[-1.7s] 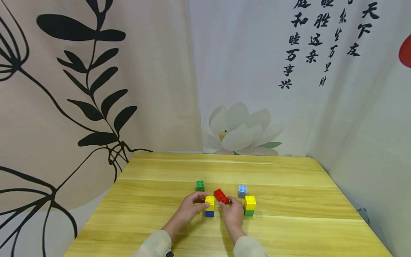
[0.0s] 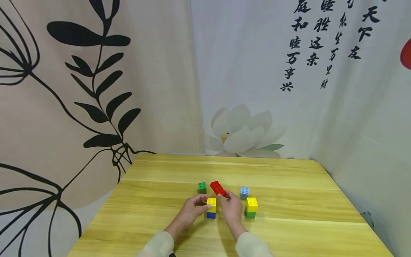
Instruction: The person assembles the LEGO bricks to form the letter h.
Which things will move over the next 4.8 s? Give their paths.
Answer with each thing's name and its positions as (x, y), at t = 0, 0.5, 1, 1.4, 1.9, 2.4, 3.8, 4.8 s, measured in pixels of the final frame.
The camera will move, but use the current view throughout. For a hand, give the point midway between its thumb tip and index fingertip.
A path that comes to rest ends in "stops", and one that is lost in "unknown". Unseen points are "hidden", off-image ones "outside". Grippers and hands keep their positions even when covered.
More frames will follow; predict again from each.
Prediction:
long red brick: (218, 189) (220, 179) (234, 176) (244, 180) (247, 186) (250, 190) (245, 196) (243, 198)
yellow and blue brick stack: (211, 208) (214, 207) (218, 207) (222, 207) (230, 208) (235, 208) (237, 209) (238, 211)
left hand: (207, 200) (209, 201) (214, 201) (218, 201) (226, 201) (231, 202) (232, 198) (233, 195)
right hand: (218, 192) (221, 182) (235, 179) (246, 182) (249, 187) (252, 190) (247, 194) (244, 196)

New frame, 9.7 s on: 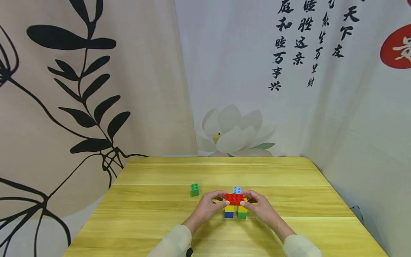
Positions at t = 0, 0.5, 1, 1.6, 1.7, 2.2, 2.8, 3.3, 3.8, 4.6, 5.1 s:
left hand: (225, 197) (225, 197) (225, 198) (225, 197) (225, 197) (225, 198) (214, 193) (192, 180) (187, 180) (189, 185) (189, 187)

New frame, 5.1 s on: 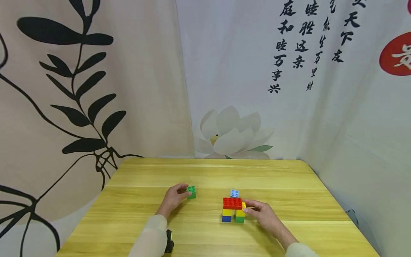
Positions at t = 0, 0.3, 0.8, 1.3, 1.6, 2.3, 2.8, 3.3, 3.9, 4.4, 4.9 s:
green square brick: (191, 192) (192, 192) (190, 191) (191, 187) (197, 185) (213, 186) (221, 189) (226, 193) (228, 196) stops
left hand: (186, 189) (186, 190) (185, 189) (185, 183) (191, 181) (208, 183) (217, 186) (222, 190) (224, 192) stops

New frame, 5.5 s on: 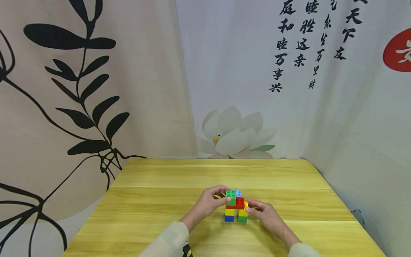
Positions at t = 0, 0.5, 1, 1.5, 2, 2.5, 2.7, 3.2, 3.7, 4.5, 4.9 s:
left hand: (227, 194) (226, 194) (225, 194) (225, 194) (224, 193) (215, 187) (214, 186) (219, 185) (225, 187) (227, 193) (227, 192)

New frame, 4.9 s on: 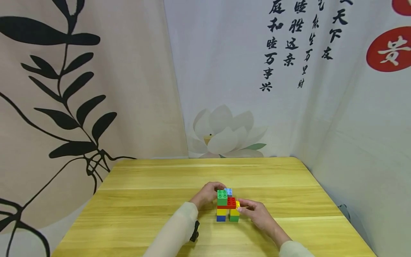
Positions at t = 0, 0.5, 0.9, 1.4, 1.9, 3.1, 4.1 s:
light blue square brick: (229, 192) (218, 189) (213, 188) (212, 184) (212, 184) (221, 187) (222, 189)
left hand: (219, 192) (213, 188) (208, 186) (207, 182) (207, 182) (215, 185) (217, 187)

